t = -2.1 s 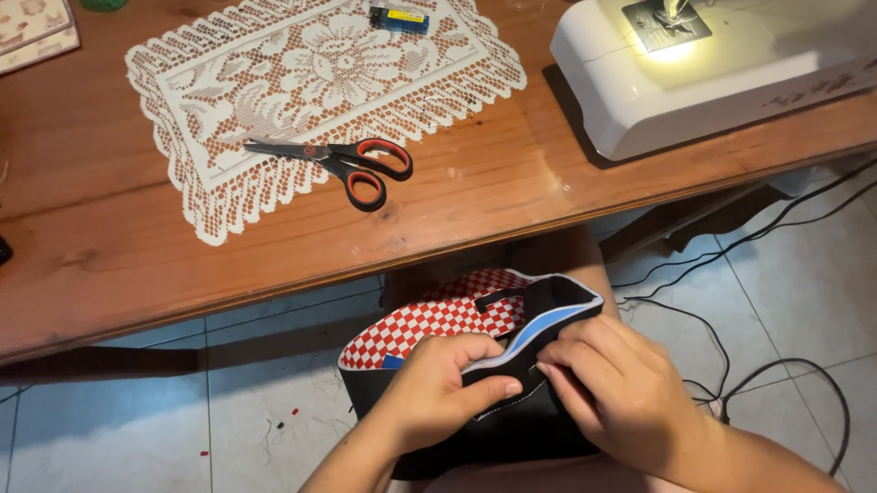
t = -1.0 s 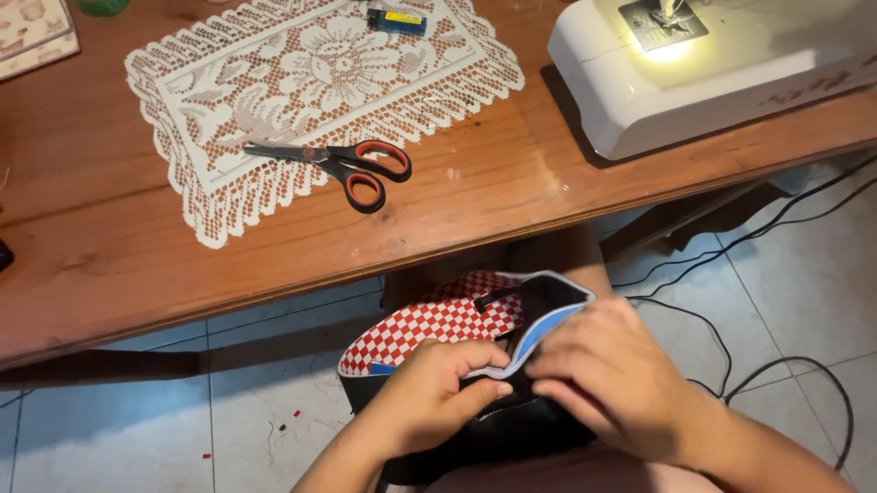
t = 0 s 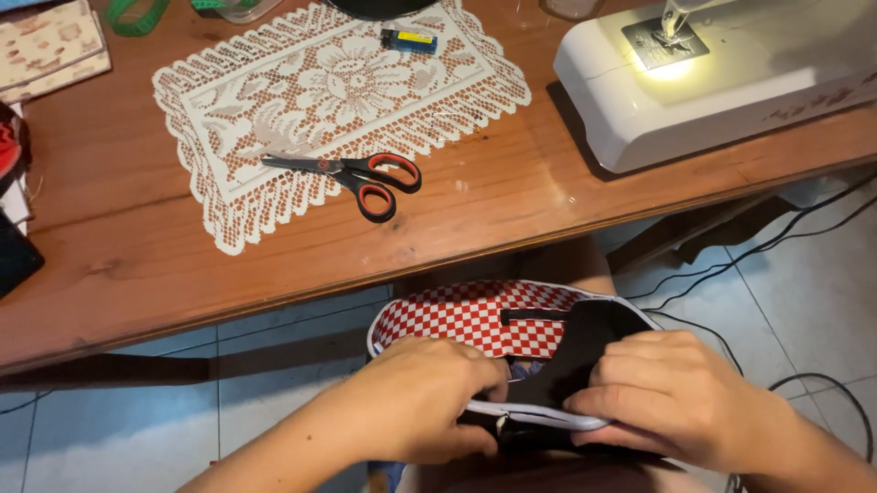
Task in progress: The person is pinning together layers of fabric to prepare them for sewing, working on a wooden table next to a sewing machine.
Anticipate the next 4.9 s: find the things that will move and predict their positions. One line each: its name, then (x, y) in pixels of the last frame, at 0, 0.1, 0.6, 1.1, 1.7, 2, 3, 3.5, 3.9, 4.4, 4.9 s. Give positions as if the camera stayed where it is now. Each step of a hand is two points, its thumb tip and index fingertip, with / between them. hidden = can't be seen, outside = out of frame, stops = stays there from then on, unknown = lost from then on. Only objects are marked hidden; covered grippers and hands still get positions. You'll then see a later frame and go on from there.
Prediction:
black fabric bag with red-and-white checkered lining: (528, 381) (533, 383) (528, 385) (518, 377) (521, 373) (522, 371) (528, 357) (523, 354) (515, 366) (511, 358) (508, 358)
left hand: (488, 449)/(486, 404) (486, 452)/(485, 410) (505, 437)/(490, 412) (489, 452)/(462, 409) (467, 472)/(458, 435) (468, 463)/(463, 441) (493, 404)/(465, 398) (490, 399)/(468, 392) (484, 395)/(462, 396) (493, 389)/(469, 398) (493, 388)/(454, 398)
right hand: (576, 434)/(572, 404) (574, 437)/(572, 407) (580, 432)/(575, 391) (511, 446)/(551, 414) (522, 427)/(500, 387) (522, 424)/(505, 381) (483, 222)/(485, 215) (445, 145)/(450, 135) (479, 211)/(469, 200) (536, 395)/(539, 388) (519, 404)/(521, 395)

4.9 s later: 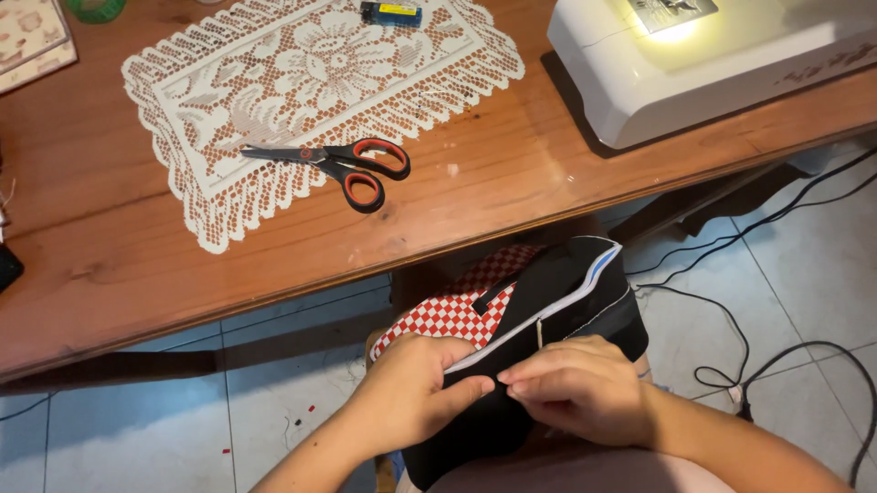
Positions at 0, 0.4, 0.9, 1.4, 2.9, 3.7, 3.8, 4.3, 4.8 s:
black fabric bag with red-and-white checkered lining: (504, 352) (507, 351) (508, 349) (504, 343) (518, 388) (476, 369) (474, 369) (477, 356) (501, 355)
left hand: (490, 382)/(450, 395) (493, 387)/(462, 393) (499, 394)/(465, 388) (481, 398)/(480, 385) (490, 404)/(469, 358) (464, 387)/(455, 369) (463, 391)/(458, 375) (475, 393)/(479, 369) (460, 390)/(498, 357)
right hand: (516, 400)/(518, 391) (513, 392)/(510, 381) (519, 373)/(518, 364) (520, 382)/(512, 375) (518, 387)/(494, 341) (534, 364)/(530, 336) (536, 372)/(535, 350) (516, 375)/(513, 360) (539, 375)/(540, 327)

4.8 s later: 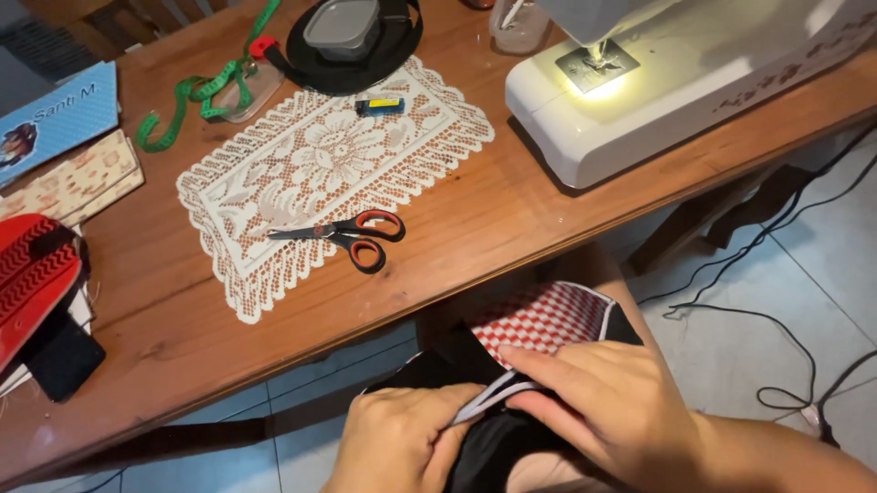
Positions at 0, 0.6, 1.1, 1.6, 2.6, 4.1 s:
left hand: (459, 423)/(489, 388) (475, 425)/(492, 395) (475, 422)/(503, 393) (482, 424)/(504, 399) (504, 450)/(488, 440) (476, 400)/(489, 394)
right hand: (518, 400)/(509, 356) (507, 406)/(506, 395) (518, 408)/(498, 355) (512, 411)/(494, 363) (493, 442)/(497, 413) (481, 393)/(477, 384)

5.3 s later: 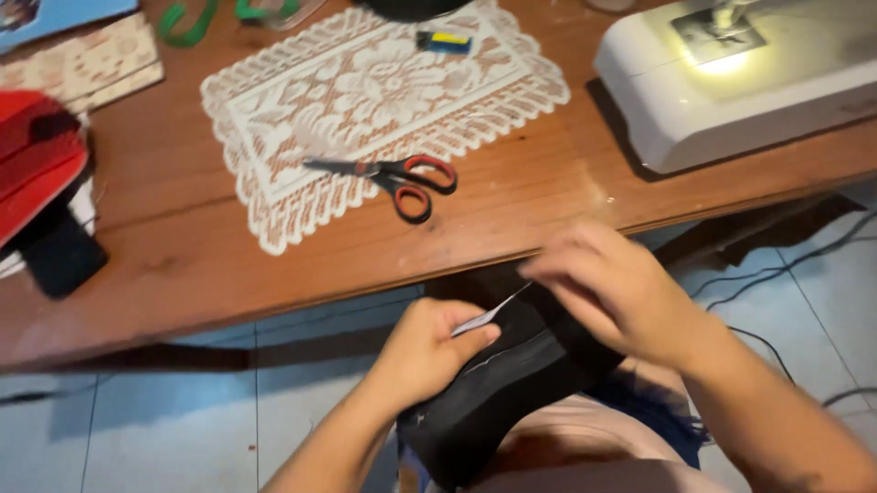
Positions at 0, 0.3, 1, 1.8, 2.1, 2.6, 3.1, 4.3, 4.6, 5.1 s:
black fabric bag with red-and-white checkered lining: (500, 370) (507, 370) (521, 372) (521, 369) (525, 368) (522, 370) (523, 373) (519, 366) (520, 362) (531, 360)
left hand: (497, 330)/(473, 352) (504, 329)/(495, 347) (504, 336)/(495, 339) (502, 344)/(498, 351) (507, 348)/(504, 353) (501, 350)/(500, 356) (504, 354)/(499, 359) (498, 405)/(501, 390) (496, 414)/(507, 391) (509, 430)/(515, 395)
right hand: (549, 278)/(530, 269) (562, 333)/(542, 317) (533, 345)/(530, 328) (548, 344)/(525, 333) (554, 343)/(532, 333) (552, 358)/(538, 344) (547, 355)/(532, 350) (569, 398)/(582, 387) (573, 382)/(558, 375) (558, 395)/(577, 392)

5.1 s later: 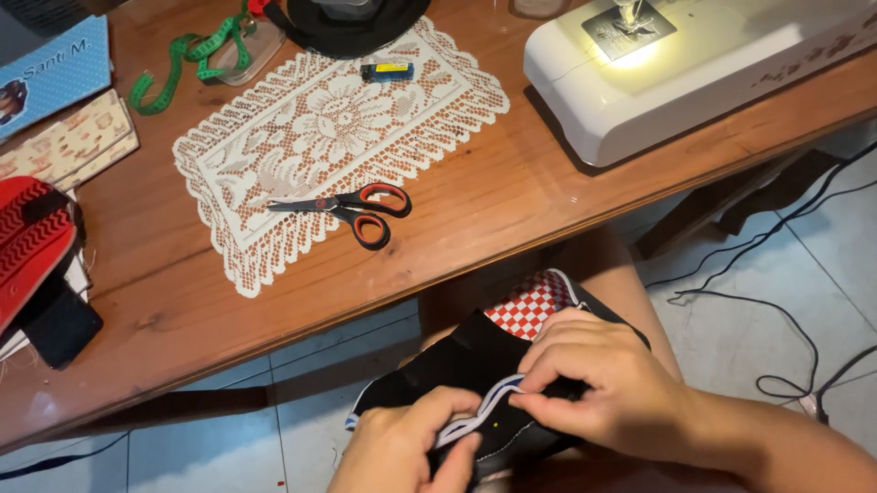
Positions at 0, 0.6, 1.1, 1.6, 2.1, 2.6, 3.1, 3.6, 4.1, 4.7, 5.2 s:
black fabric bag with red-and-white checkered lining: (486, 370) (494, 367) (495, 369) (500, 365) (503, 358) (505, 358) (512, 363) (529, 375) (521, 363) (519, 374) (518, 357)
left hand: (476, 440)/(480, 405) (491, 422)/(500, 396) (498, 424)/(503, 396) (472, 422)/(481, 388) (477, 421)/(488, 395) (480, 425)/(493, 399) (509, 418)/(503, 396) (499, 397)/(499, 385) (497, 375)/(494, 366) (488, 365)/(487, 367) (494, 365)/(495, 366)
right hand: (507, 402)/(525, 396) (517, 412)/(527, 405) (512, 415)/(513, 408) (521, 408)/(529, 384) (521, 398)/(519, 365) (515, 395)/(519, 383) (514, 403)/(518, 397) (485, 284)/(486, 286) (426, 138)/(424, 130) (453, 239)/(436, 230) (525, 373)/(519, 365)

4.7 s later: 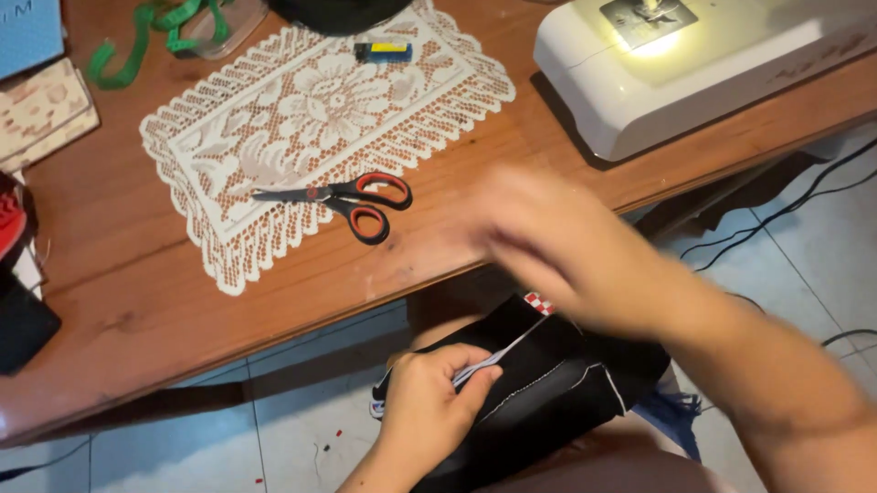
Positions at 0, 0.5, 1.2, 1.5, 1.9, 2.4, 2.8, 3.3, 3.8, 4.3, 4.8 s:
black fabric bag with red-and-white checkered lining: (528, 377) (532, 361) (530, 358) (531, 359) (527, 360) (531, 361) (528, 357) (528, 353) (523, 354) (524, 354) (538, 367)
left hand: (496, 368)/(494, 369) (504, 369)/(504, 369) (505, 366)/(504, 366) (507, 367)/(506, 364) (505, 374)/(507, 366) (510, 377)/(512, 371) (514, 383)/(505, 373) (513, 382)/(502, 370) (513, 383)/(503, 371) (516, 386)/(505, 374) (518, 394)/(508, 385)
right hand: (476, 238)/(455, 228) (544, 379)/(537, 370) (541, 380)/(535, 369) (540, 382)/(531, 372) (530, 383)/(523, 375) (535, 368)/(539, 367) (534, 364)/(534, 362) (529, 370)/(533, 365) (539, 364)/(540, 366) (540, 364)/(544, 369) (544, 375)/(526, 346)

